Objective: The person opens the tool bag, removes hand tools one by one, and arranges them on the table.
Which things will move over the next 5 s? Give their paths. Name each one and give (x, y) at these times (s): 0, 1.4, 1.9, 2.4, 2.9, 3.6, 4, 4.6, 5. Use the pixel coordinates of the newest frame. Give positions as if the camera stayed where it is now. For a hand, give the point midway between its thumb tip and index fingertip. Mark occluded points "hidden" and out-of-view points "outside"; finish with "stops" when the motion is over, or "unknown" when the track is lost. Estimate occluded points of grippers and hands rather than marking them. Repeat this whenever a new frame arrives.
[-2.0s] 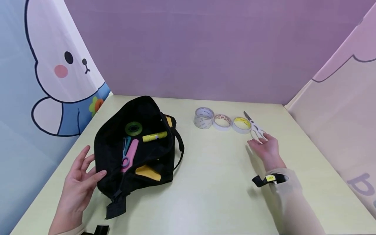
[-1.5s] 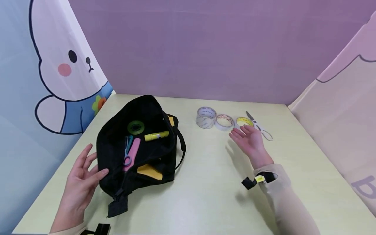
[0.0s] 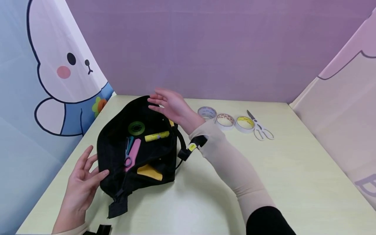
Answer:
yellow glue stick: (157, 136) (157, 136) (157, 136) (152, 142) (153, 141) (148, 132) (144, 128) (145, 121) (152, 114)

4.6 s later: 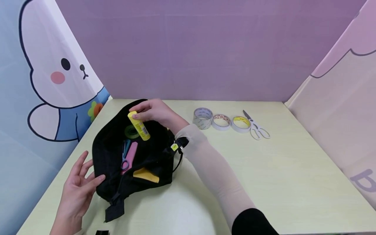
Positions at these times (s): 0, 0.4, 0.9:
yellow glue stick: (139, 126) (146, 119) (164, 114)
right hand: (130, 114) (141, 105) (161, 100)

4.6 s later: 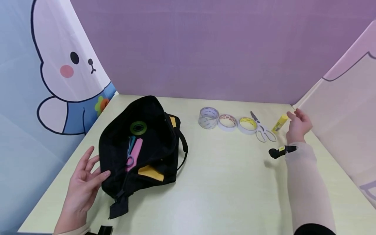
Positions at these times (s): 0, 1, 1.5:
right hand: (291, 110) (243, 85) (212, 81)

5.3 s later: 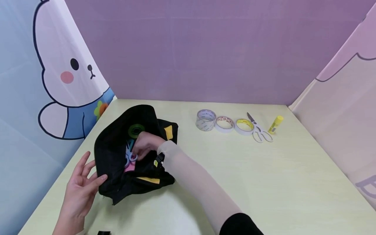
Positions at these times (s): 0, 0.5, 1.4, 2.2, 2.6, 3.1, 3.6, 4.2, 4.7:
small light blue scissors: (129, 155) (134, 150) (143, 137) (164, 122) (180, 117) (205, 123) (225, 125) (247, 127) (267, 130)
right hand: (132, 156) (138, 149) (148, 135) (170, 124) (186, 120) (210, 127) (229, 130) (250, 132) (270, 134)

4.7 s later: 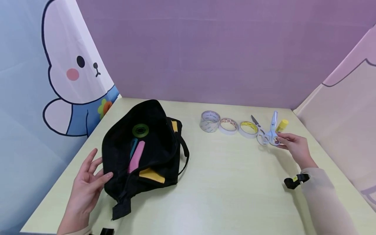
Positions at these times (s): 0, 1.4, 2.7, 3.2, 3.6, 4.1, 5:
small light blue scissors: (272, 133) (289, 141) (286, 139) stops
right hand: (276, 137) (293, 145) (298, 143) (304, 125) (286, 111) (253, 105) (192, 104)

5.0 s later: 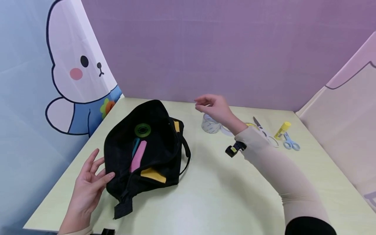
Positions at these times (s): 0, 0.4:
right hand: (194, 104) (170, 99)

